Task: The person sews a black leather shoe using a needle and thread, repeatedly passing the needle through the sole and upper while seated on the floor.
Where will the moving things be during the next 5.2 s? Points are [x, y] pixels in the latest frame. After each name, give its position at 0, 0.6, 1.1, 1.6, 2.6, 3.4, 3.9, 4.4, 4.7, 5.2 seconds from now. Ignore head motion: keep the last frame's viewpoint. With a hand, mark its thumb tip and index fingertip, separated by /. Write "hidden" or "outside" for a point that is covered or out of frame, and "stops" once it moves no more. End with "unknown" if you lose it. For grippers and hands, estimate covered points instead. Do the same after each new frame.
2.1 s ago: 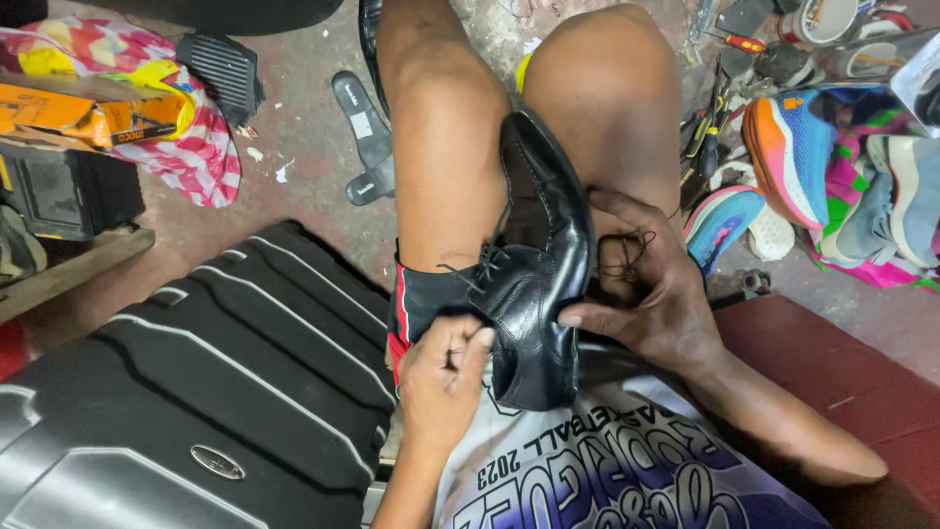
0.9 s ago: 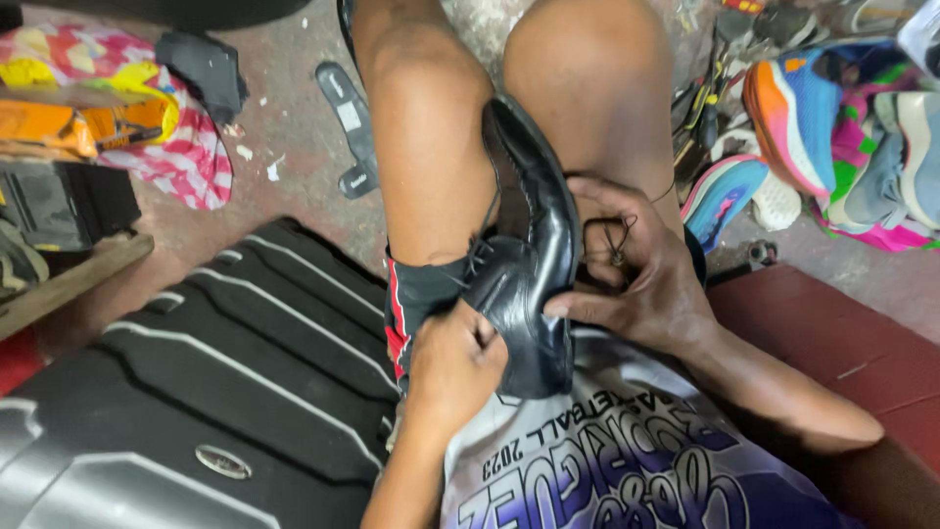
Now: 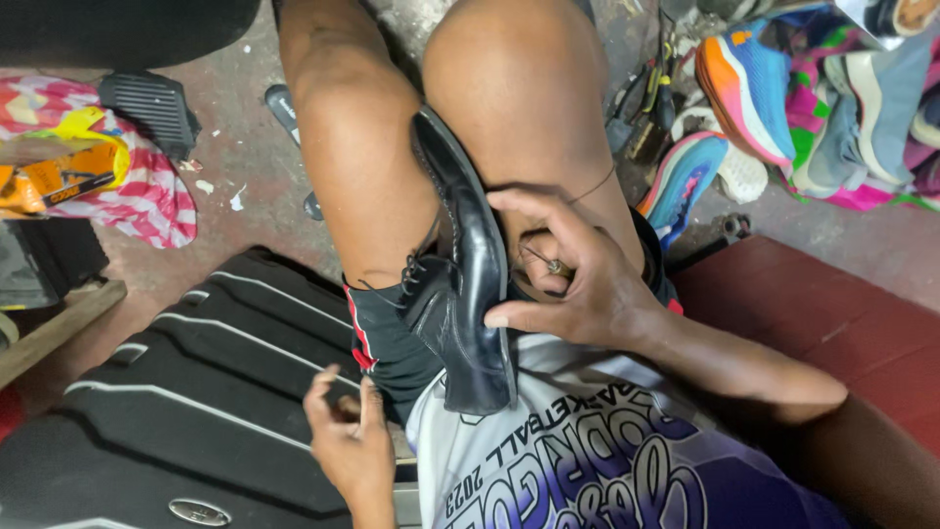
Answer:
black leather dress shoe: [467, 272] [462, 273] [452, 279] [453, 281] [447, 279] [458, 294] [471, 296] [438, 289] [454, 287] [475, 275]
stitching awl: [555, 267] [558, 267] [530, 269] [564, 253] [658, 209] [520, 265] hidden hidden hidden [485, 315]
black sewing thread: [587, 191] [587, 191] [586, 196] [585, 165] [560, 179] hidden hidden hidden [593, 216] [583, 172]
left hand: [368, 391]/[344, 380] [445, 307]/[449, 294] [438, 317]/[426, 295] [439, 330]/[440, 305] [441, 347]/[438, 292] [424, 388]/[396, 294] [432, 381]/[440, 279] [397, 379]/[414, 280] [402, 368]/[431, 262] [428, 360]/[458, 273]
right hand: [495, 321]/[491, 202] [501, 324]/[496, 201] [517, 329]/[507, 244] [582, 244]/[595, 277] [656, 163]/[619, 154] [575, 286]/[549, 271] unknown

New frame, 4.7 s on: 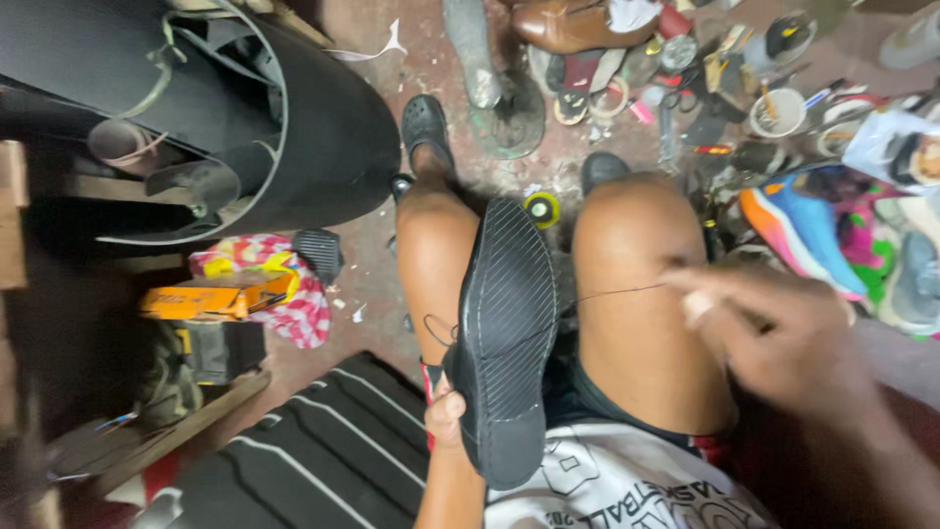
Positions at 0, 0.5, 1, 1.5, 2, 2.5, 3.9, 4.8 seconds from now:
black leather dress shoe: [504, 341] [521, 336] [517, 332] [535, 337] [536, 337] [536, 335] [548, 326] [527, 349]
stitching awl: hidden [520, 342] [540, 329] [567, 330] [566, 332] [561, 319] [585, 318] [560, 327]
black sewing thread: [617, 291] [605, 257] [605, 257] [605, 257] [605, 257] [605, 257] [608, 240] [594, 250]
left hand: [460, 399]/[488, 324] [481, 398]/[509, 336] [509, 395]/[502, 336] [551, 416]/[541, 376] [558, 425]/[545, 378] [556, 414]/[545, 377] [468, 387]/[455, 377] [507, 389]/[520, 378]
right hand: [695, 301]/[677, 273] [573, 358]/[538, 335] [591, 352]/[555, 324] [615, 345]/[578, 324] [599, 338]/[585, 338] [582, 327]/[582, 325] [594, 323]/[591, 316] [585, 329]/[566, 321]

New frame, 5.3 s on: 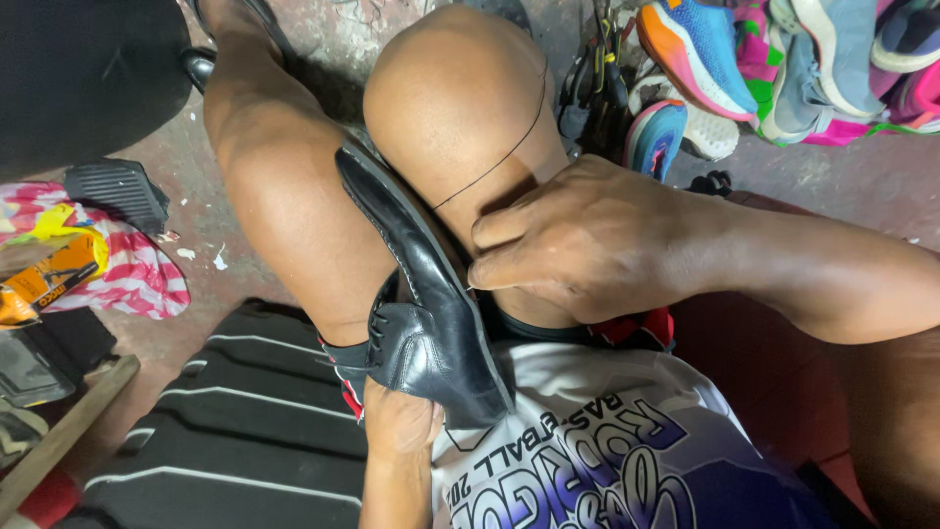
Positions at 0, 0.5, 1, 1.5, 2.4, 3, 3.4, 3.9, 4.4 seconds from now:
stitching awl: [470, 289] [473, 295] [498, 265] [518, 240] [554, 298] [516, 304] [462, 328] hidden hidden
black sewing thread: [499, 162] [507, 165] [498, 164] [507, 164] [548, 160] [517, 157] [511, 155] [489, 188] [501, 166]
left hand: [423, 341]/[424, 319] [422, 346]/[425, 321] [425, 341]/[413, 318] [406, 357]/[409, 339] [419, 335]/[401, 308] [317, 355]/[299, 308] [328, 359]/[311, 320] [325, 368]/[318, 330] [324, 372]/[317, 337]
right hand: [523, 292]/[472, 278] [513, 301]/[482, 285] [511, 296]/[493, 275] [549, 244]/[551, 240] [518, 350]/[497, 297] [492, 328]/[485, 310] [475, 321]/[479, 303] [518, 188]/[525, 163] [756, 54]/[752, 61]

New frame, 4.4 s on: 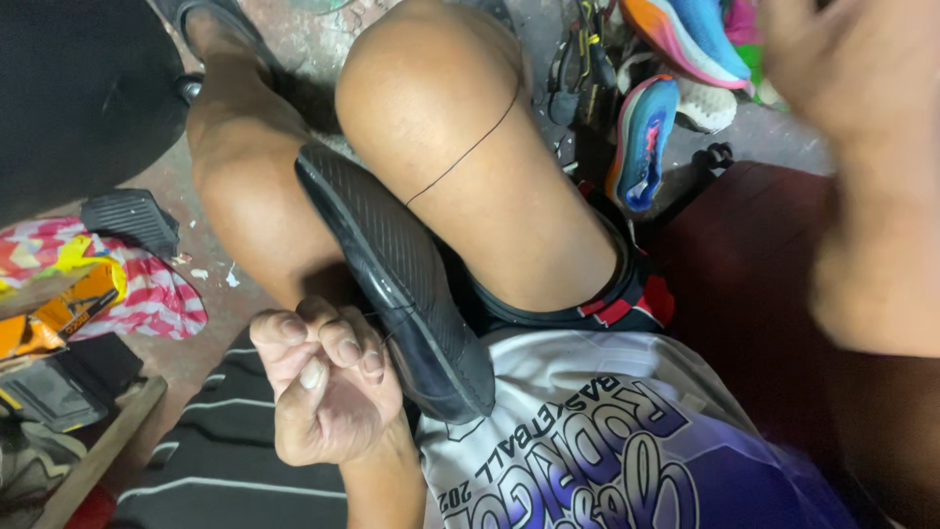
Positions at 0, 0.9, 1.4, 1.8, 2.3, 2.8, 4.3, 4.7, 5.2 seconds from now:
black leather dress shoe: [397, 287] [397, 287] [397, 287] [397, 287] [397, 287] [418, 283] [422, 277] [420, 283] [417, 293]
stitching awl: hidden hidden hidden hidden hidden [527, 253] [490, 261] [498, 263] [488, 271]
black sewing thread: [470, 151] [514, 174] [540, 187] [502, 218] [518, 185] [495, 239] [540, 155] [528, 171] [520, 177]
left hand: [313, 366]/[303, 333] [345, 335]/[324, 317] [492, 321]/[418, 246] [503, 331]/[401, 251] [491, 326]/[400, 247] [412, 384]/[399, 351] [369, 414]/[380, 429] [373, 419]/[341, 413] [435, 336]/[420, 314]
right hand: [720, 14]/[718, 22] [586, 210]/[590, 194] [503, 326]/[494, 301] [666, 36]/[677, 33] [541, 304]/[482, 253] [499, 302]/[463, 207] [451, 324]/[423, 212] [454, 322]/[432, 210] [443, 332]/[415, 217]

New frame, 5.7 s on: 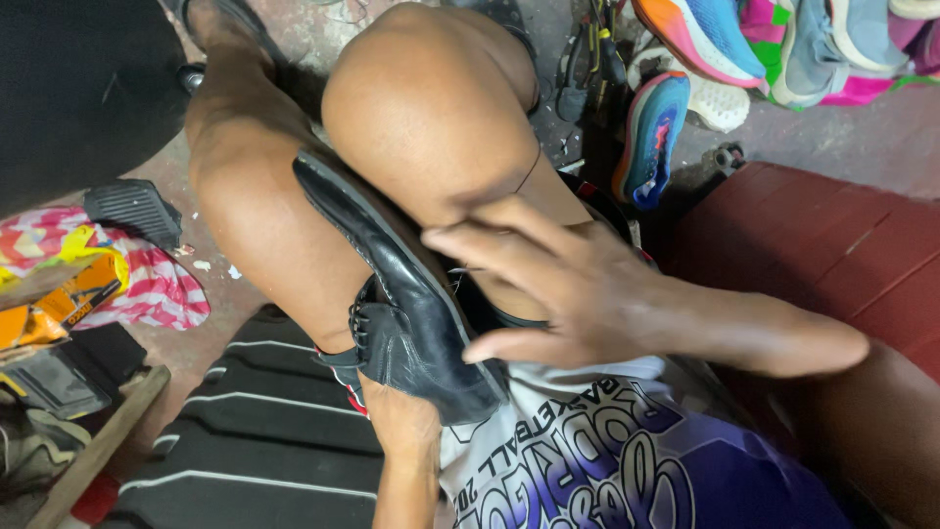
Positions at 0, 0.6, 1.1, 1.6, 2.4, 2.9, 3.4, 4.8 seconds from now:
black leather dress shoe: [411, 297] [429, 300] [419, 269] [422, 292] [409, 316] [404, 294] [417, 280] [426, 285]
stitching awl: [463, 269] hidden hidden [552, 221] [380, 367] [424, 297] [442, 279] [476, 263]
black sewing thread: [529, 173] [544, 210] [501, 182] [504, 187] [509, 195] [509, 195] [509, 195] [472, 220]
left hand: [408, 334]/[401, 314] [430, 349]/[421, 321] [453, 349]/[445, 334] [470, 368]/[451, 326] [382, 413]/[403, 324] [432, 361]/[420, 322] [467, 344]/[456, 334] [300, 387]/[280, 380]
right hand: [474, 359]/[437, 226] [516, 250]/[522, 273] [412, 343]/[445, 329] [544, 185]/[509, 207] [445, 367]/[396, 355] [490, 312]/[443, 291] [505, 287]/[450, 271] [491, 268]/[485, 262]

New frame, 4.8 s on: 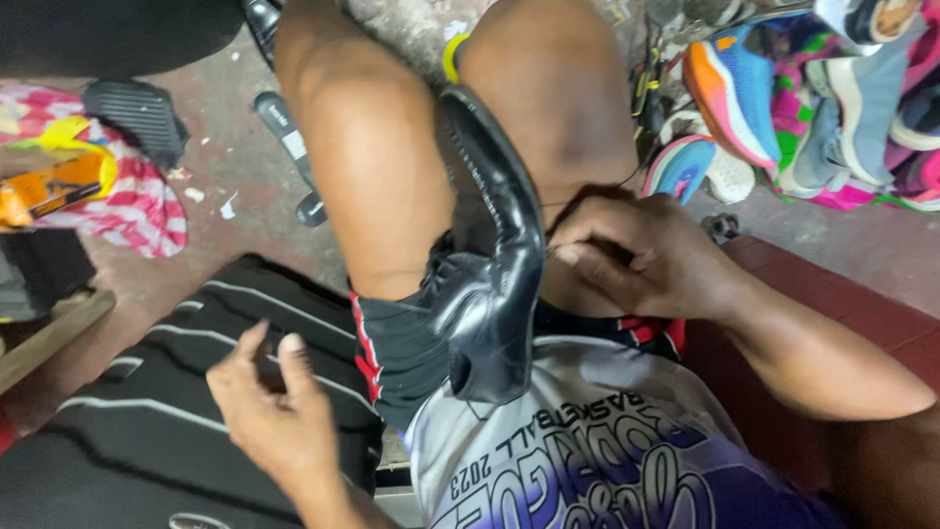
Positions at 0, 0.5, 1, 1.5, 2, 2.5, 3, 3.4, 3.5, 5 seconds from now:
black sewing thread: [566, 203] [391, 355] [384, 280] [388, 274] [381, 274] [387, 276] stops
left hand: [309, 344]/[286, 332] [384, 365]/[374, 360] [316, 340]/[277, 324] [346, 355]/[341, 352] [255, 348]/[154, 320] [241, 344]/[152, 324] [140, 398]/[165, 388] [224, 376]/[211, 384] [243, 363]/[222, 371] [376, 399]/[377, 389]
right hand: [565, 256]/[562, 248] [562, 245]/[562, 241] [562, 244]/[559, 241] [564, 244]/[560, 237] [561, 245]/[556, 238] [564, 247]/[560, 240] [564, 239]/[559, 231] stops

